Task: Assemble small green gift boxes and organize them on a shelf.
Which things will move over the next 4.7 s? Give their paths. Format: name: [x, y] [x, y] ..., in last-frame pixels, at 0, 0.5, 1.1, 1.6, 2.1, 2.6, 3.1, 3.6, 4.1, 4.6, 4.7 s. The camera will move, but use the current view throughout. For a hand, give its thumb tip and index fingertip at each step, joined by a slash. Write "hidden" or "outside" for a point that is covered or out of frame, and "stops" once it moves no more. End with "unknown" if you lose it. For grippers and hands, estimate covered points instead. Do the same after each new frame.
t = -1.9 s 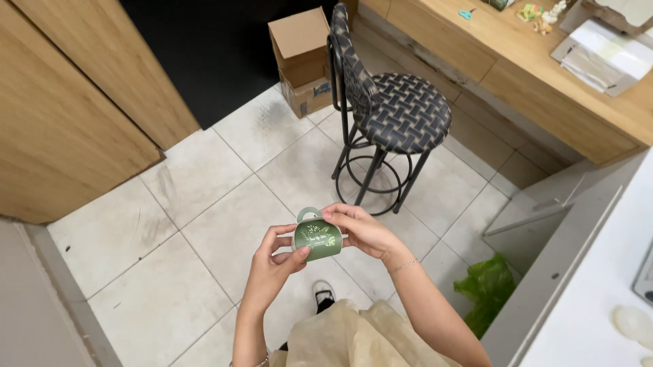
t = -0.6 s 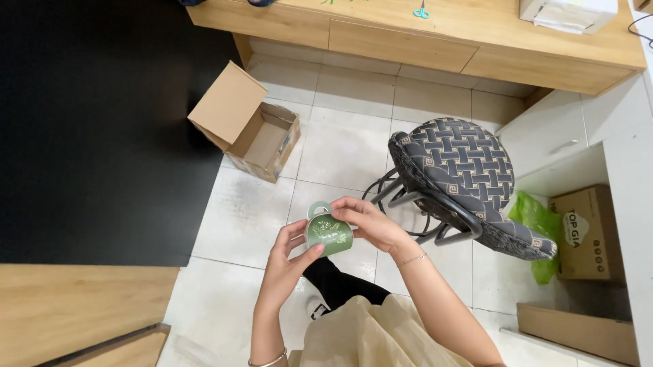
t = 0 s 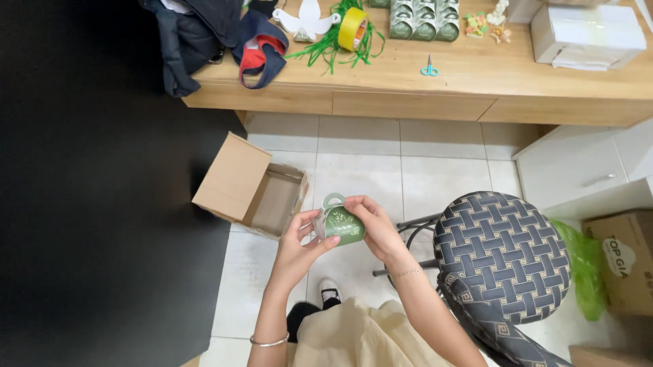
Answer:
small green and white gift box: [342, 223] [365, 154] [349, 48] [360, 25] outside outside [374, 1] outside outside hidden hidden
left hand: [336, 240]/[320, 214] [361, 177]/[359, 141] [342, 82]/[359, 49] [350, 41]/[352, 11] [343, 35]/[338, 29] [326, 45]/[320, 42] [341, 38]/[335, 36] [356, 39]/[348, 38] [311, 49]/[297, 46] [247, 197]/[235, 203] [240, 234]/[229, 243]
right hand: [351, 206]/[344, 205] [383, 160]/[381, 158] [364, 63]/[363, 64] [375, 33]/[375, 33] outside [376, 8]/[377, 5] [378, 13]/[378, 11] [378, 10]/[375, 1] [322, 10]/outside [239, 166]/[233, 169] [238, 202]/[231, 205]

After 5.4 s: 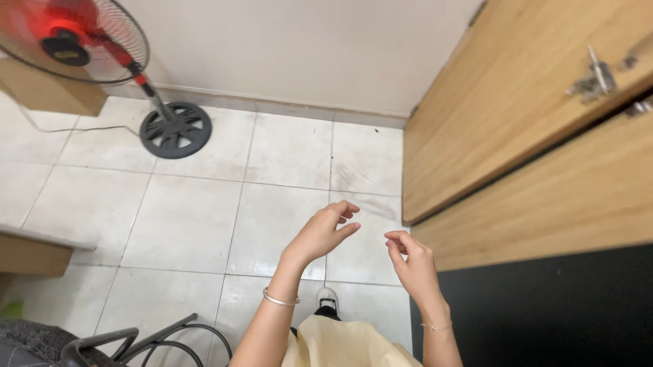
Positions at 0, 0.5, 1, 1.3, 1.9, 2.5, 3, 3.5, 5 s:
left hand: [360, 225]/[355, 212] [247, 183]/[243, 178] [92, 118]/[90, 116] [40, 110]/[42, 112] outside outside outside outside outside
right hand: [390, 245]/[387, 237] [269, 173]/[264, 171] [122, 105]/[119, 104] [60, 84]/[55, 83] outside outside outside outside outside

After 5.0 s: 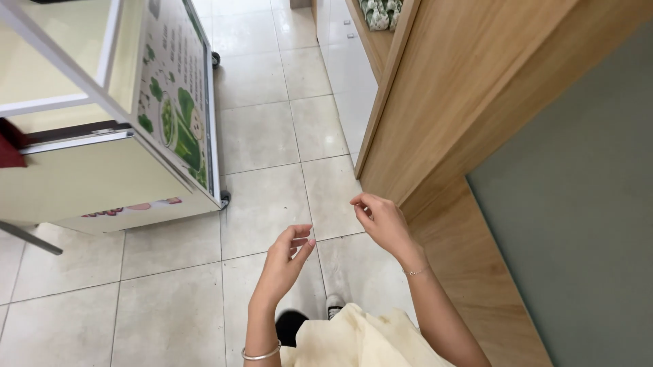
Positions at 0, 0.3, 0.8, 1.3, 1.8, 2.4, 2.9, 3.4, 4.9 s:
small green and white gift box: [379, 19] [379, 19] [379, 19] [379, 19] [375, 20] [373, 30] [355, 3] [330, 18] [332, 288]
left hand: [313, 240]/[311, 229] [303, 172]/[303, 165] [285, 50]/[286, 49] [299, 9]/[302, 10] outside outside outside [333, 4]/[351, 23] [350, 259]/[363, 294]
right hand: [357, 210]/[356, 205] [347, 155]/[346, 153] [325, 55]/[325, 54] [353, 22]/[354, 21] [378, 17]/[385, 11] [377, 23]/[379, 24] [364, 1]/[367, 3] [339, 8]/[341, 16] [312, 277]/[318, 305]

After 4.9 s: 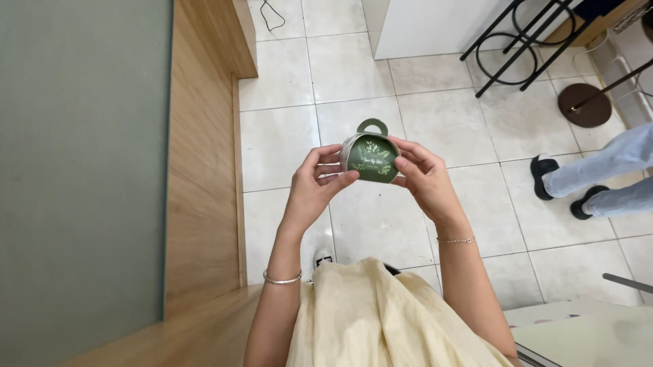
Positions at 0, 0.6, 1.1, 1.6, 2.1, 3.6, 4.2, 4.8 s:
small green and white gift box: [370, 157] outside outside outside outside outside outside outside
left hand: [356, 174]/[342, 149] [350, 5]/outside outside outside outside outside outside outside
right hand: [396, 158]/[387, 139] outside outside outside outside outside outside outside

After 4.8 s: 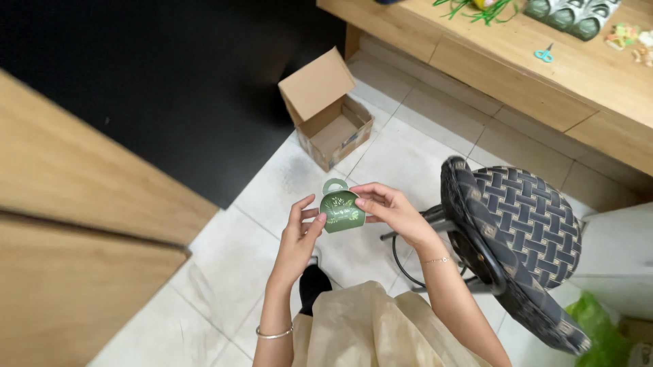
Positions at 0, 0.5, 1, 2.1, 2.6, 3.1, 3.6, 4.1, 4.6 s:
small green and white gift box: [341, 209] [348, 92] outside outside outside outside outside outside outside
yellow tape roll: [486, 3] [486, 3] [486, 3] [486, 3] [486, 3] [484, 7] outside outside outside
left hand: [323, 217]/[313, 197] [334, 105]/[333, 92] [396, 26]/[389, 7] outside [508, 42]/[523, 29] [497, 46]/[502, 25] [490, 25]/[492, 3] [518, 16]/outside outside
right hand: [360, 201]/[349, 192] [366, 103]/[364, 96] outside outside [558, 3]/[565, 1] outside [527, 1]/outside [528, 0]/outside outside

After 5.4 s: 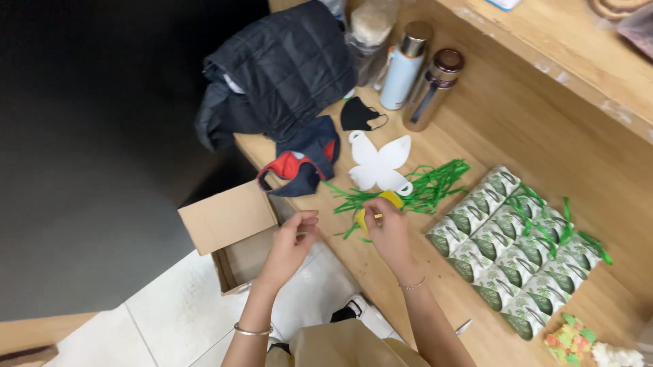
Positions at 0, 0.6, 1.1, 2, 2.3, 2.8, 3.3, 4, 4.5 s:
left hand: [315, 231]/[314, 214] [46, 364]/[53, 345] outside outside outside unknown
right hand: [368, 212]/[366, 204] [127, 293]/[123, 283] outside outside outside outside unknown

